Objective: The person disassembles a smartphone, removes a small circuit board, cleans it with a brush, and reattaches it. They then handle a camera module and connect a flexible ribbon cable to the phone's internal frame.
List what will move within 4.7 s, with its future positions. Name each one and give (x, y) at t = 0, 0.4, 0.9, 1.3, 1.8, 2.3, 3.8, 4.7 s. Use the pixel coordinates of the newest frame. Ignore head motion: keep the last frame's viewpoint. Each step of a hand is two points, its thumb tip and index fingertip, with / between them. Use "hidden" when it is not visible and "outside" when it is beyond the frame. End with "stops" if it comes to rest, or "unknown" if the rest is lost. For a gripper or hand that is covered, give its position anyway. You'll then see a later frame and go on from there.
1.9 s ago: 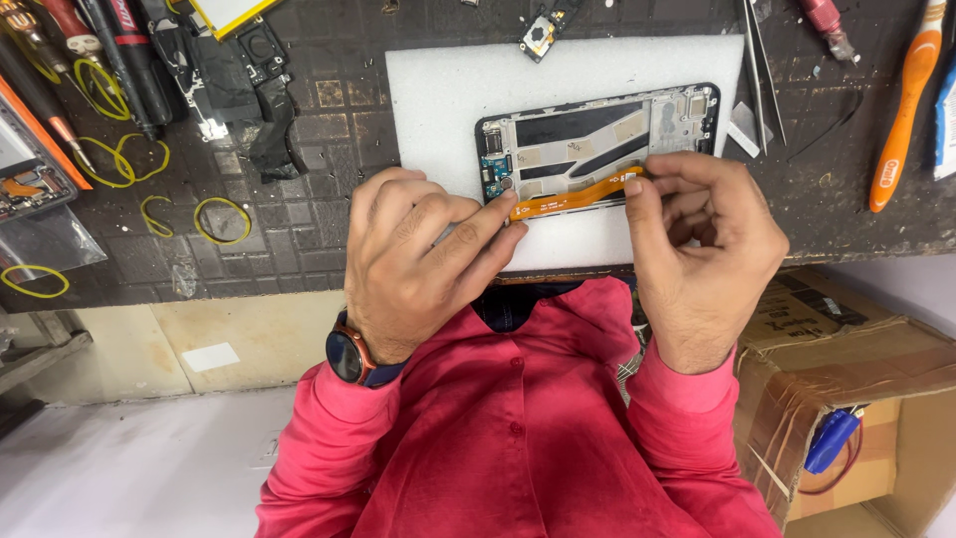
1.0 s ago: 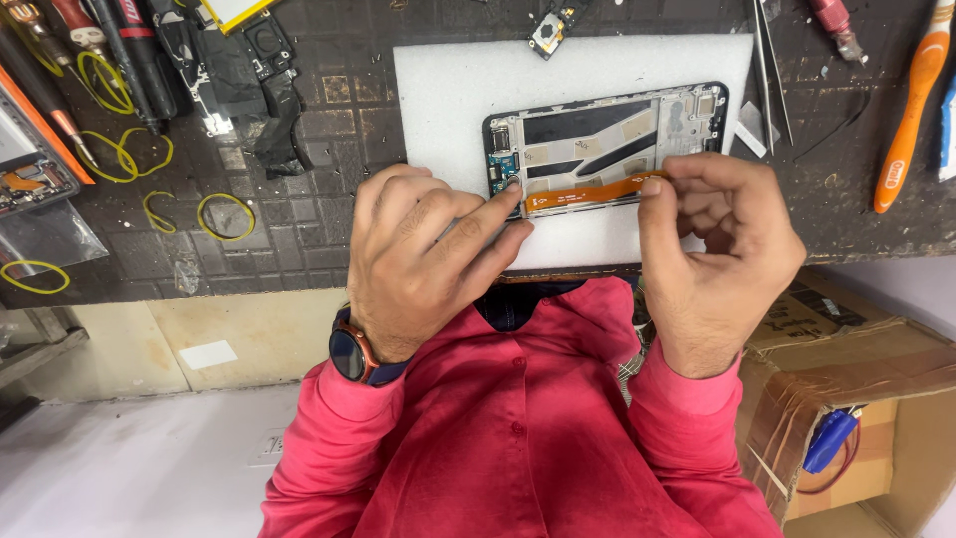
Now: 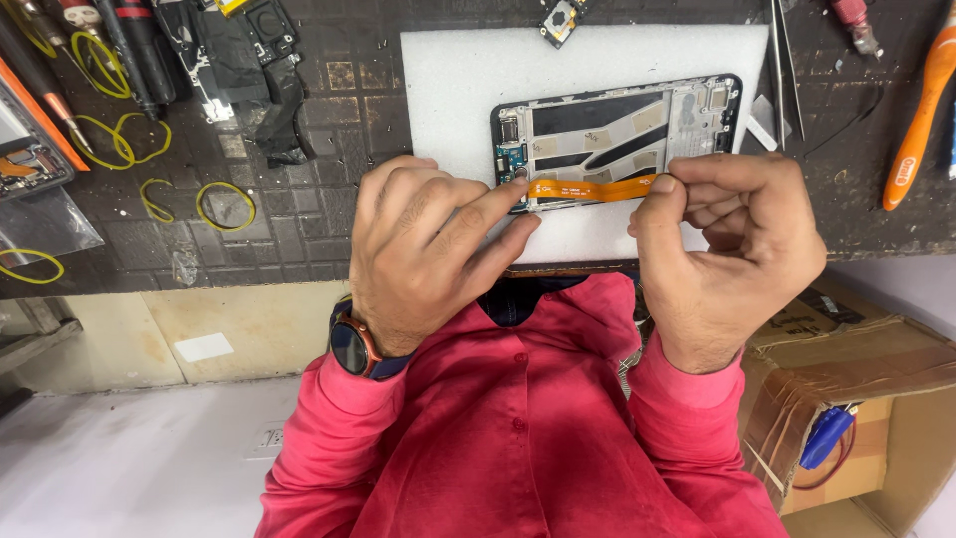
wide orange ribbon cable: (600, 191) (610, 180) (609, 151) (605, 151) (604, 139) (604, 138) (603, 127) (600, 151)
left hand: (530, 219)/(514, 182) (531, 217)/(516, 173) (529, 215)/(515, 144) (530, 217)/(523, 144) stops
right hand: (669, 170)/(692, 170) (687, 158)/(710, 161) (689, 130)/(706, 137) (683, 129)/(701, 132) (674, 117)/(689, 111) (672, 122)/(680, 106) (558, 166)/(674, 96) (562, 151)/(576, 145)

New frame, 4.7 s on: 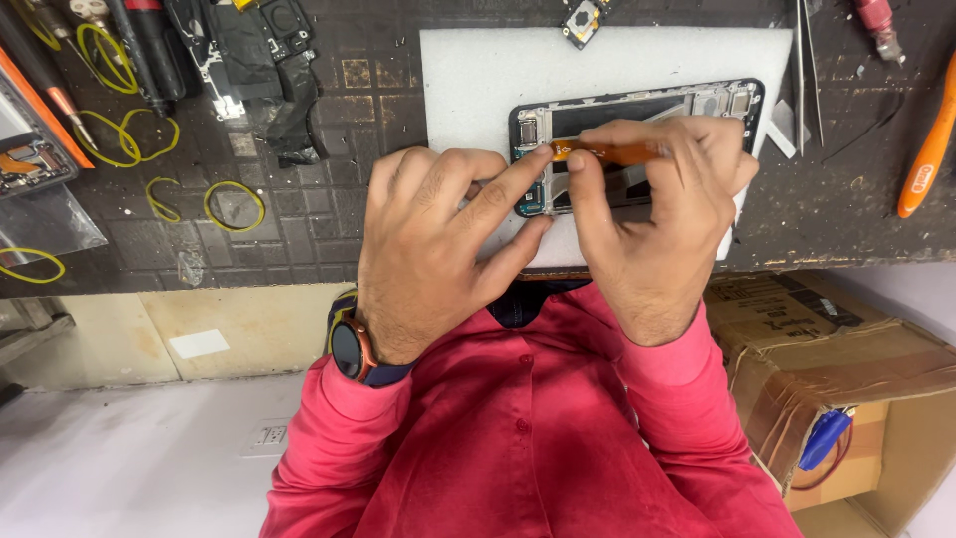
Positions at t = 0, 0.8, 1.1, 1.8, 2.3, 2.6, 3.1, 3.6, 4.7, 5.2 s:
left hand: (541, 220)/(543, 147) (539, 218)/(535, 150) (538, 217)/(530, 153) (537, 220)/(537, 150) (535, 219)/(540, 148) (535, 220)/(539, 150) (539, 218)/(539, 151) (534, 221)/(543, 157) (534, 218)/(544, 153) (522, 211)/(544, 149)
right hand: (576, 153)/(592, 147) (588, 154)/(594, 147) (593, 149)/(606, 149) (577, 154)/(591, 151) (578, 152)/(591, 150) (581, 154)/(592, 148) (575, 157)/(589, 154) (581, 156)/(592, 154) (602, 150)/(617, 142) (627, 147)/(670, 126)

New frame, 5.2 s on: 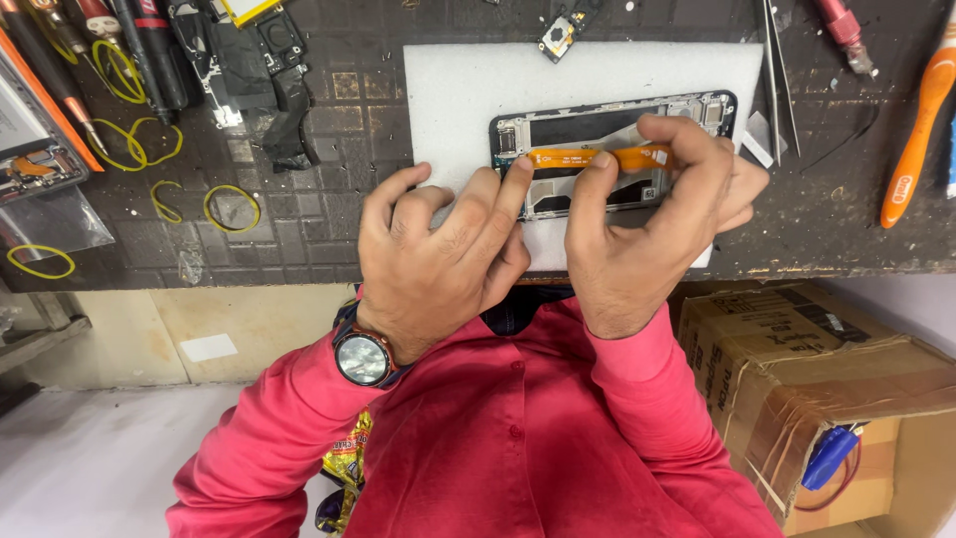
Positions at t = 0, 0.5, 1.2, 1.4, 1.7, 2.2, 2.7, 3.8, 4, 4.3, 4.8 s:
left hand: (507, 219)/(525, 161) (510, 222)/(524, 169) (509, 225)/(549, 162) stops
right hand: (607, 160)/(644, 140) (599, 160)/(646, 129) (626, 165)/(678, 123) (626, 174)/(690, 131) (565, 208)/(603, 152) (617, 204)/(655, 137) (610, 202)/(656, 136) (630, 217)/(689, 191) (633, 218)/(697, 194) (640, 224)/(704, 208) (637, 223)/(723, 207)

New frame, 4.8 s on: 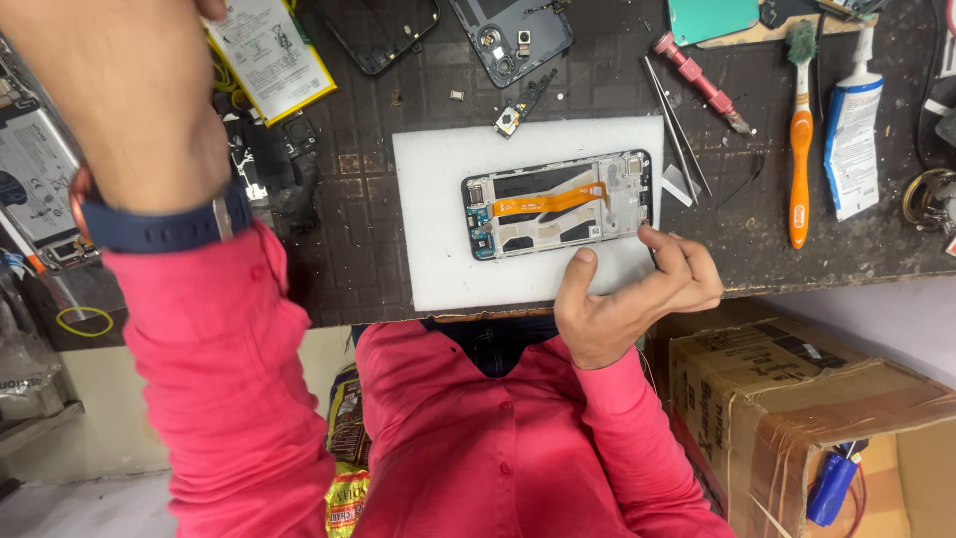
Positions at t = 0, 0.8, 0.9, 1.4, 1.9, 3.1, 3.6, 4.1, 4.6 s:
narrow orange ribbon cable: hidden (640, 299) (641, 297) (620, 298) (599, 309) (667, 329) (557, 320) (579, 265) (533, 247)
left hand: outside (602, 344)/(615, 298) (598, 348)/(611, 293) (554, 324)/(560, 290) (534, 345)/(537, 312) (569, 376)/(556, 335) (520, 319)/(517, 309) (498, 271)/(493, 259) (474, 264)/(471, 239)
right hand: (588, 251)/(650, 231) (670, 286)/(663, 295) (668, 283)/(671, 295) (653, 291)/(657, 291) (616, 309)/(629, 299) (628, 312)/(633, 302) (572, 323)/(603, 288) (574, 259)/(592, 247) (546, 241)/(560, 227)

